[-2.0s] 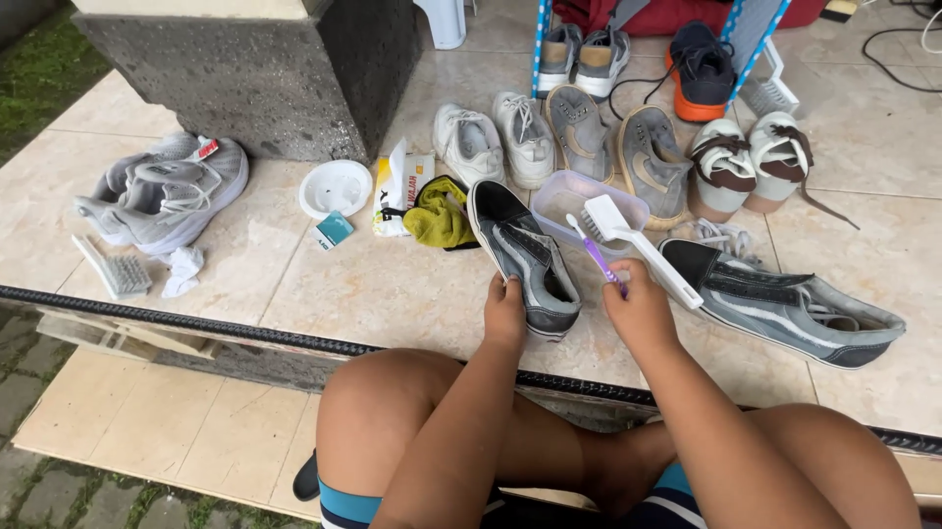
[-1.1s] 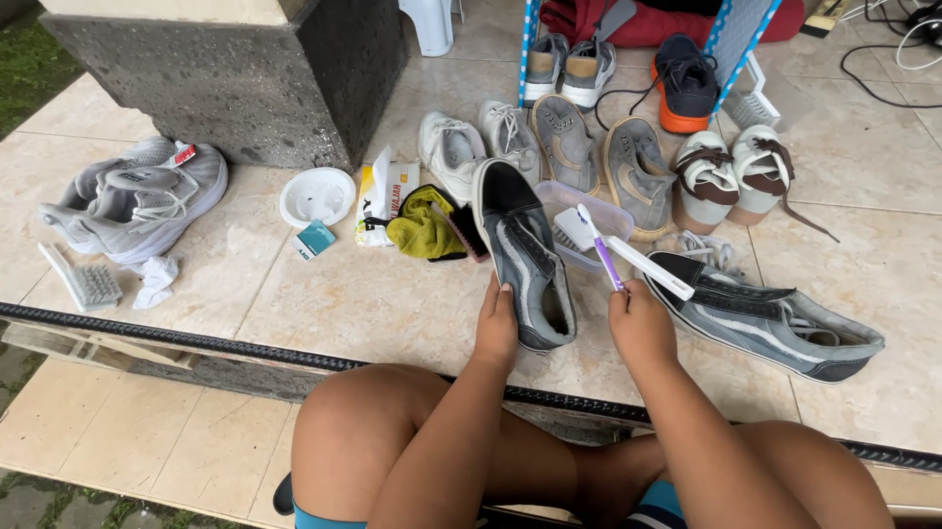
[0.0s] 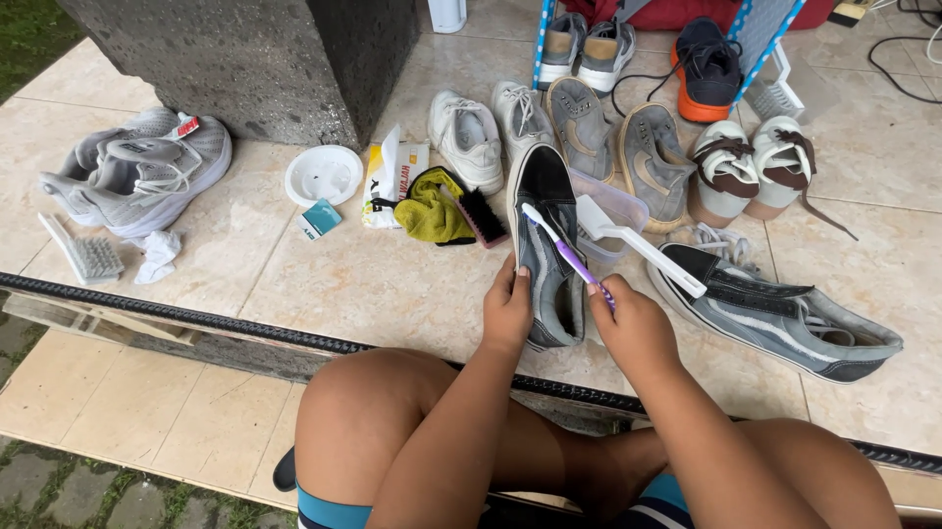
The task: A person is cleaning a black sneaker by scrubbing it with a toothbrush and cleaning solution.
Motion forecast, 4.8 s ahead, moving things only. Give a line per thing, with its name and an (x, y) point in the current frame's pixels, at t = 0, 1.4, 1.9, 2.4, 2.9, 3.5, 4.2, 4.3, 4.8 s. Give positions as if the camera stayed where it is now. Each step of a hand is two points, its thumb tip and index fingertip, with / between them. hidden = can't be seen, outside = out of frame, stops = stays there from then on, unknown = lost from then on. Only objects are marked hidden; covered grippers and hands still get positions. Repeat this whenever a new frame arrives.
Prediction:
black and gray sneaker: (548, 247) (542, 237) (539, 235) (537, 238) (535, 237) (524, 241) (511, 252) (512, 251) (529, 246)
purple and white toothbrush: (567, 253) (551, 261) (560, 258) (565, 274) (563, 267) (602, 235) (620, 244) (623, 241) (626, 222)
left hand: (524, 265)/(515, 248) (540, 274)/(507, 233) (536, 272)/(503, 234) (536, 270)/(504, 235) (540, 267)/(502, 230) (525, 270)/(493, 238) (508, 270)/(491, 255) (516, 264)/(494, 252) (523, 279)/(503, 250)
right hand: (592, 292)/(601, 306) (574, 305)/(582, 314) (582, 300)/(587, 314) (585, 319)/(600, 326) (589, 305)/(595, 318) (614, 271)/(629, 246) (649, 252)/(645, 249) (651, 248)/(646, 246) (672, 249)/(660, 238)

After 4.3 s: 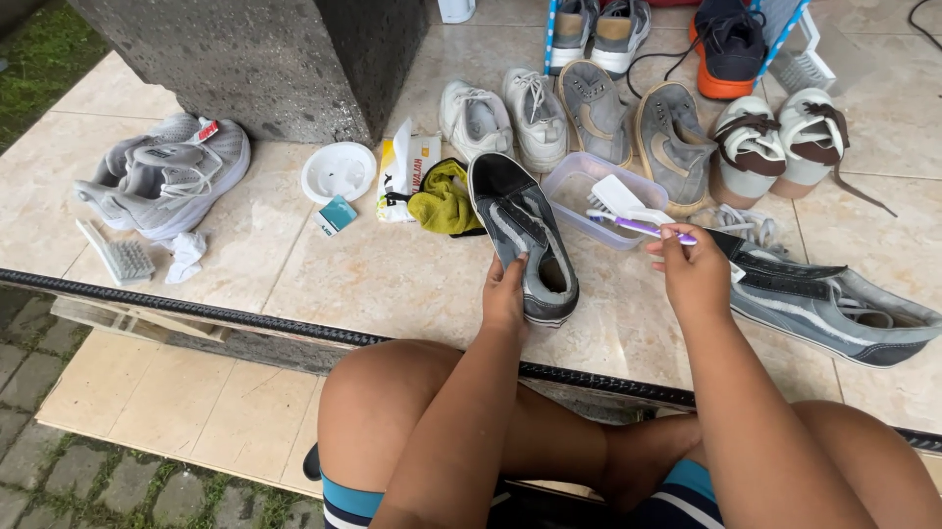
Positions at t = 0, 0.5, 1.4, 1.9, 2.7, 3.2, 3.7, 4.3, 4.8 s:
black and gray sneaker: (524, 240) (542, 234) stops
purple and white toothbrush: (639, 225) (642, 205) (657, 166) (616, 219) (566, 240) (570, 268) (573, 261) stops
left hand: (529, 252)/(507, 241) (536, 267)/(516, 239) (543, 271)/(526, 243) (542, 267)/(528, 245) (536, 257)/(529, 231) (531, 265)/(525, 236) (533, 264)/(524, 239) (534, 261)/(523, 240) (541, 258)/(524, 237)
right hand: (668, 232)/(663, 230) (691, 232)/(678, 221) (686, 235)/(676, 211) (635, 269)/(618, 275) (595, 291)/(595, 315) (610, 287)/(629, 320) (609, 283)/(634, 311) stops

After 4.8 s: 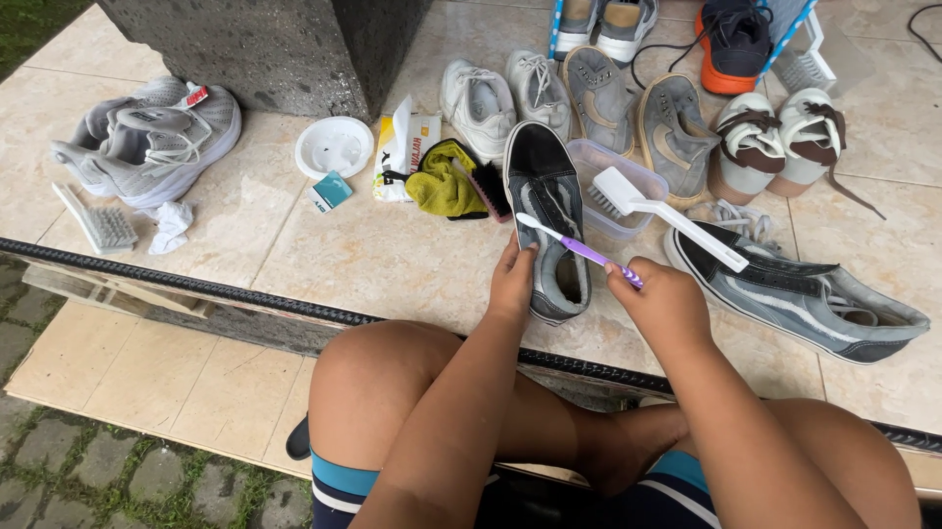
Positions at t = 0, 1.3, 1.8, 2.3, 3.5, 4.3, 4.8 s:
black and gray sneaker: (546, 223) (546, 223) (547, 224) (548, 220) (552, 225) (522, 219) (519, 224)
purple and white toothbrush: (577, 247) (573, 261) (567, 257) (568, 223) (651, 217) (617, 214) (575, 247)
left hand: (542, 243)/(525, 222) (526, 249)/(517, 234) (528, 244)/(519, 234) (530, 245)/(521, 233) (589, 259)/(530, 231) (554, 256)/(498, 229) (564, 253)/(497, 231)
right hand: (610, 269)/(637, 298) (613, 288)/(625, 312) (596, 285)/(612, 311) (595, 266)/(611, 284) (700, 228)/(686, 219) (660, 266)/(660, 257) (613, 281)/(595, 255)

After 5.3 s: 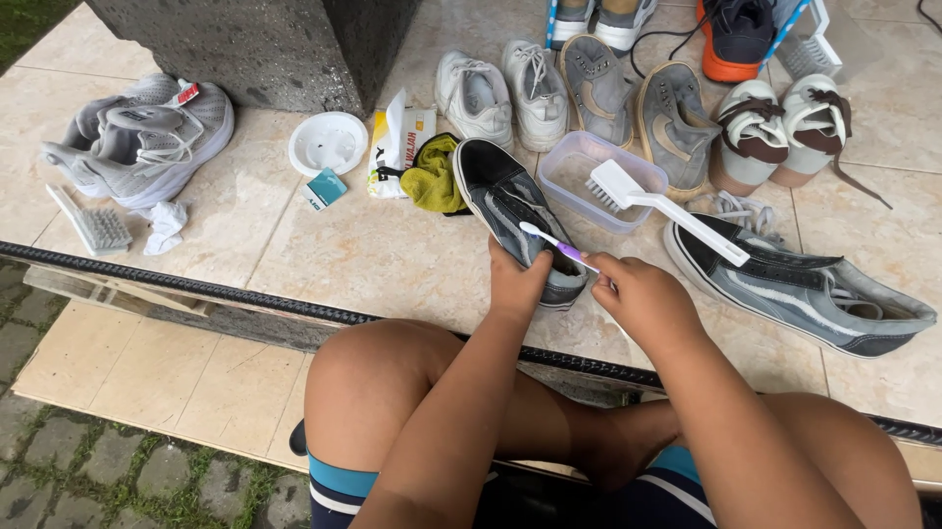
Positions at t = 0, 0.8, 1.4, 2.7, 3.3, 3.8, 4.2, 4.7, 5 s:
purple and white toothbrush: (565, 250) (583, 247) (573, 260) (573, 265) (654, 228) (628, 214) (624, 205) (580, 236) (571, 253)
left hand: (552, 253)/(495, 231) (552, 254)/(497, 232) (552, 253)/(499, 229) (525, 242)/(497, 224) (556, 255)/(497, 227) (553, 261)/(499, 228) (559, 252)/(503, 227) (523, 246)/(503, 228) (528, 249)/(504, 230)
right hand: (603, 279)/(587, 264) (626, 276)/(611, 264) (604, 284)/(597, 276) (605, 289)/(600, 287) (673, 262)/(677, 238) (657, 231)/(650, 218) (663, 229)/(655, 216) (631, 269)/(629, 256) (610, 271)/(611, 265)

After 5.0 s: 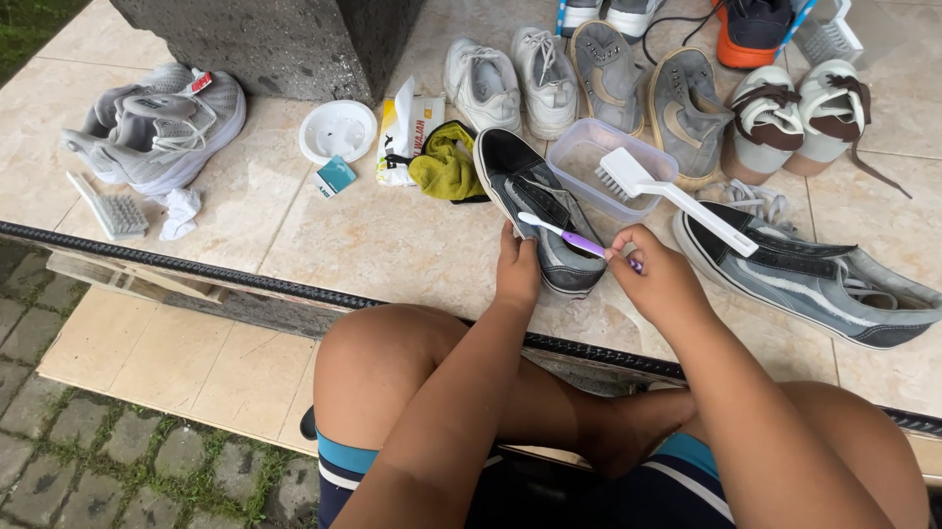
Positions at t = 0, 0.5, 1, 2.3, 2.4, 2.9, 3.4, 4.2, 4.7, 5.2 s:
purple and white toothbrush: (577, 241) (573, 245) (585, 239) (593, 243) (584, 243) (592, 247) (589, 251) (642, 208) (643, 209) (650, 201)
left hand: (534, 238)/(510, 219) (533, 239)/(507, 221) (535, 239)/(509, 221) (541, 243)/(509, 218) (540, 244)/(509, 218) (538, 244)/(509, 220) (541, 244)/(510, 217) (575, 251)/(509, 220) (574, 250)/(509, 221) (539, 248)/(511, 220)
right hand: (616, 260)/(617, 253) (607, 262)/(615, 256) (613, 256)/(625, 254) (620, 260)/(634, 260) (608, 259)/(622, 260) (626, 266)/(637, 264) (625, 266)/(634, 265) (666, 224)/(662, 212) (680, 223)/(669, 214) (696, 222)/(686, 210)

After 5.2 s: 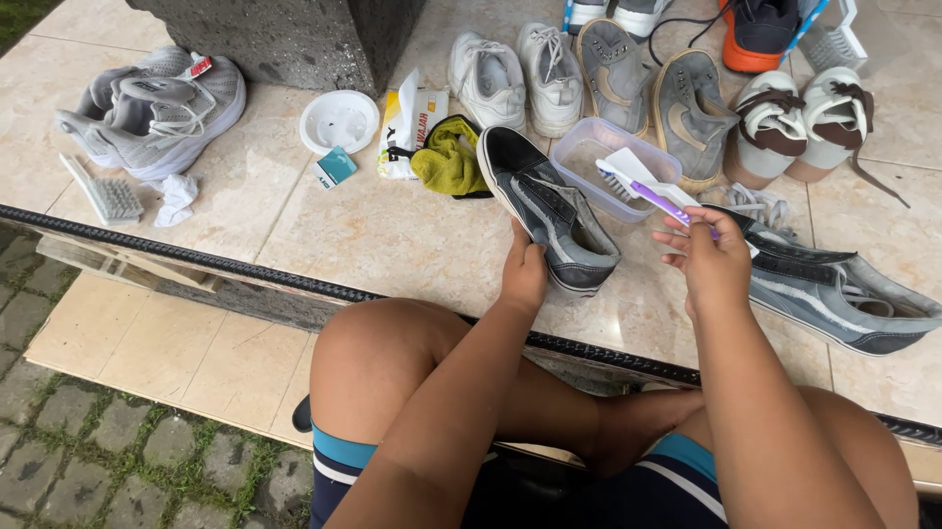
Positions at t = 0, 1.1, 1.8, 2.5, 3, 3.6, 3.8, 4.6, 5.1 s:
black and gray sneaker: (546, 210) (546, 209) (545, 209) (547, 210) (547, 210) (574, 146) (585, 148) (573, 202) (547, 225)
purple and white toothbrush: (655, 200) (615, 229) (617, 232) (608, 235) (606, 233) (620, 240) (616, 252) (614, 268) (580, 271)
left hand: (542, 244)/(514, 215) (552, 247)/(514, 219) (550, 248)/(515, 221) (549, 248)/(515, 221) (556, 248)/(515, 215) (541, 211)/(533, 152) (537, 213)/(541, 153) (518, 232)/(537, 191) (495, 245)/(518, 205)
right hand: (700, 222)/(690, 210) (681, 238)/(660, 232) (673, 240)/(654, 233) (661, 237)/(652, 236) (657, 243)/(635, 234) (654, 289)/(640, 258) (665, 317)/(645, 272) (664, 321)/(647, 284) (633, 323)/(616, 286)

